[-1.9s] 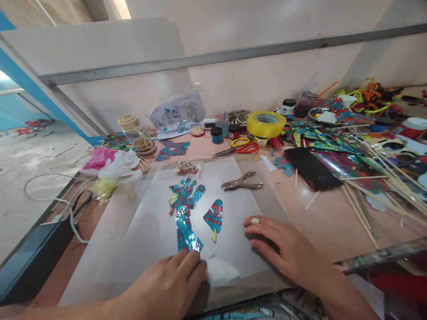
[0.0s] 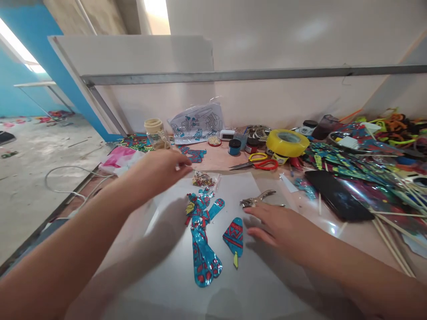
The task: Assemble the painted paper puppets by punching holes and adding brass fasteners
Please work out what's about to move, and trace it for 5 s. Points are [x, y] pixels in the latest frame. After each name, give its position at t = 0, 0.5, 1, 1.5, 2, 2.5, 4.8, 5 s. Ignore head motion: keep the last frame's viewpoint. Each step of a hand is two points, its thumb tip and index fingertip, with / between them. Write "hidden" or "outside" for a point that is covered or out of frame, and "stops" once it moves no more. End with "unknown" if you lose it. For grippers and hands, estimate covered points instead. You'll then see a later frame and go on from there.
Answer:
crumpled white wiping tissue: [137, 157] [141, 160] [141, 160] [141, 160] [143, 158] [136, 152] hidden [225, 234]
teal and red puppet body: [202, 235] [204, 243] [192, 230] stops
teal and red puppet sleeve with yellow hand: [234, 237] [233, 231] [235, 233] [234, 235] [234, 234] [234, 234] [234, 235] [244, 242]
left hand: [188, 168]/[186, 169] [217, 226]/[214, 210] [147, 165]/[140, 159] [135, 158]/[131, 157] [151, 171]/[153, 169] [139, 139]/[138, 139] [167, 146]/[173, 131] [206, 231]/[220, 227]
right hand: [252, 231]/[247, 219] [236, 237]/[237, 223] [239, 234]/[241, 225] [236, 234]/[239, 224] [236, 235]/[239, 223] [235, 234]/[239, 224] [239, 236]/[240, 225] [249, 238]/[248, 229]

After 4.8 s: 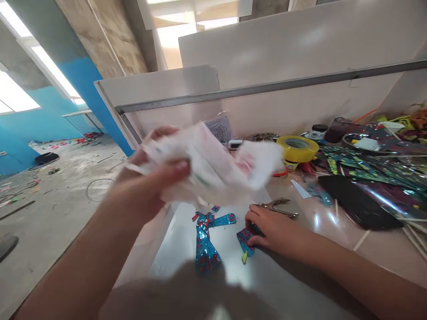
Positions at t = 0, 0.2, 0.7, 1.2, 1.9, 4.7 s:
crumpled white wiping tissue: [210, 166] [231, 234] [231, 243] [223, 247] [208, 253] hidden
teal and red puppet sleeve with yellow hand: [246, 241] [255, 247] [255, 248] [252, 236] [255, 248] hidden
left hand: [187, 162]/[189, 149] [219, 234]/[231, 231] [231, 258]/[236, 256] unknown
right hand: [251, 242]/[252, 232] [261, 244]/[260, 235] [260, 244]/[258, 233] [256, 237]/[254, 226] [258, 305]/[250, 302] unknown

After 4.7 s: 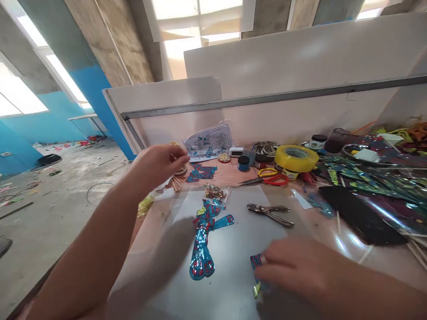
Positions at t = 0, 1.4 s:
left hand: [188, 160]/[184, 163] [149, 200]/[146, 196]

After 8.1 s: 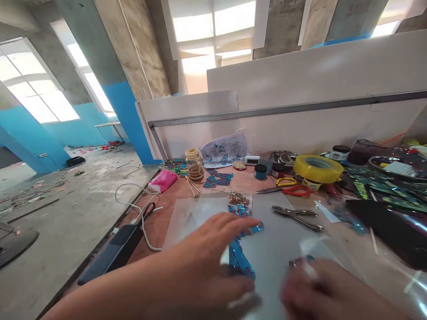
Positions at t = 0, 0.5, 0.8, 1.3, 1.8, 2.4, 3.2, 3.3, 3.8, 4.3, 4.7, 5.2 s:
teal and red puppet body: [239, 244] [239, 244] [239, 244] [239, 244] [252, 240] [247, 233] [246, 238] [246, 238] [246, 240] [243, 241] [240, 233] [240, 233]
teal and red puppet sleeve with yellow hand: [300, 264] [300, 264] [300, 264] [300, 264] [293, 268] [284, 261] [282, 265] [283, 258] [286, 249] [271, 239] [271, 235] [271, 235]
left hand: [245, 271]/[257, 220] [159, 175]/[153, 176] [167, 163]/[162, 163] [252, 215]/[249, 216] [253, 235]/[263, 229] [258, 236]/[262, 224] [257, 237]/[263, 226] [257, 237]/[263, 226] [261, 239]/[260, 224] [259, 232]/[260, 233] [240, 205]/[240, 195] [244, 210]/[244, 206]

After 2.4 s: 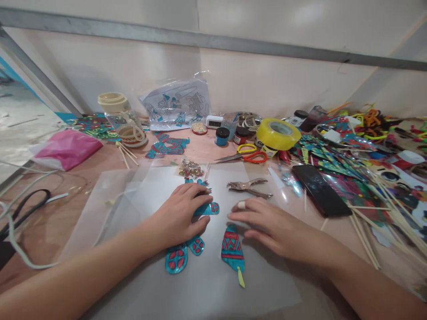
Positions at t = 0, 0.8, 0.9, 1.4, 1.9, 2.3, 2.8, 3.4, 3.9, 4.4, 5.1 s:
teal and red puppet body: [189, 229] [189, 233] [188, 232] [191, 232] [185, 236] [183, 223] [183, 223] [183, 223] [183, 223] [185, 234] [198, 237]
teal and red puppet sleeve with yellow hand: [233, 249] [230, 252] [232, 244] [237, 229] [223, 220] [223, 214] stops
small brass fastener: hidden hidden hidden hidden hidden hidden hidden hidden [215, 166] [217, 181] [217, 207]
left hand: [208, 218]/[215, 202] [207, 220]/[216, 205] [207, 220]/[216, 205] [211, 222]/[213, 202] [208, 219]/[209, 217] [191, 182]/[192, 168] [195, 188]/[197, 181] [195, 188]/[197, 182] [192, 187]/[197, 182] [201, 197]/[209, 188] [215, 225]/[208, 215]
right hand: [244, 234]/[227, 223] [230, 243]/[218, 227] [232, 235]/[223, 218] [237, 219]/[226, 220] [218, 210]/[214, 211] [209, 166]/[204, 166] [207, 170]/[204, 170] [205, 175]/[204, 173] [217, 164]/[214, 164] [222, 175]/[218, 180] [217, 207]/[218, 209]

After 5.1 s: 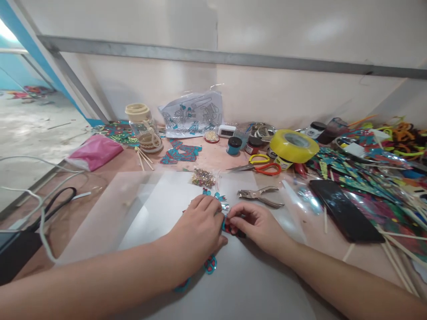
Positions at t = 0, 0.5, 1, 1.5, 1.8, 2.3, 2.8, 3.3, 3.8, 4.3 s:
teal and red puppet body: [206, 249] [199, 249] [199, 247] [196, 251] [197, 251] [197, 252] [197, 254] [198, 257] [197, 253] [199, 253]
teal and red puppet sleeve with yellow hand: [234, 228] [236, 226] [236, 211] [236, 211] [235, 209] [234, 212] [235, 209] [239, 218] [242, 217] [244, 232]
small brass fastener: [228, 219] [229, 220] [229, 221] [226, 224] [226, 223] [227, 223] [227, 224] [229, 222] [229, 219] [234, 230]
left hand: [224, 237]/[218, 226] [223, 228]/[220, 227] [223, 216]/[224, 219] [222, 220]/[224, 224] [221, 218]/[225, 220] [222, 220]/[224, 222] [223, 220]/[226, 225] [224, 223]/[226, 228] [227, 224]/[226, 217] [224, 232]/[225, 225]
right hand: [229, 219]/[229, 221] [231, 219]/[230, 219] [235, 221]/[232, 226] [232, 222]/[230, 228] [231, 219]/[231, 221] [231, 218]/[234, 220] [233, 216]/[235, 220] [231, 220]/[232, 217] [234, 215]/[233, 220] [237, 231]/[235, 237]

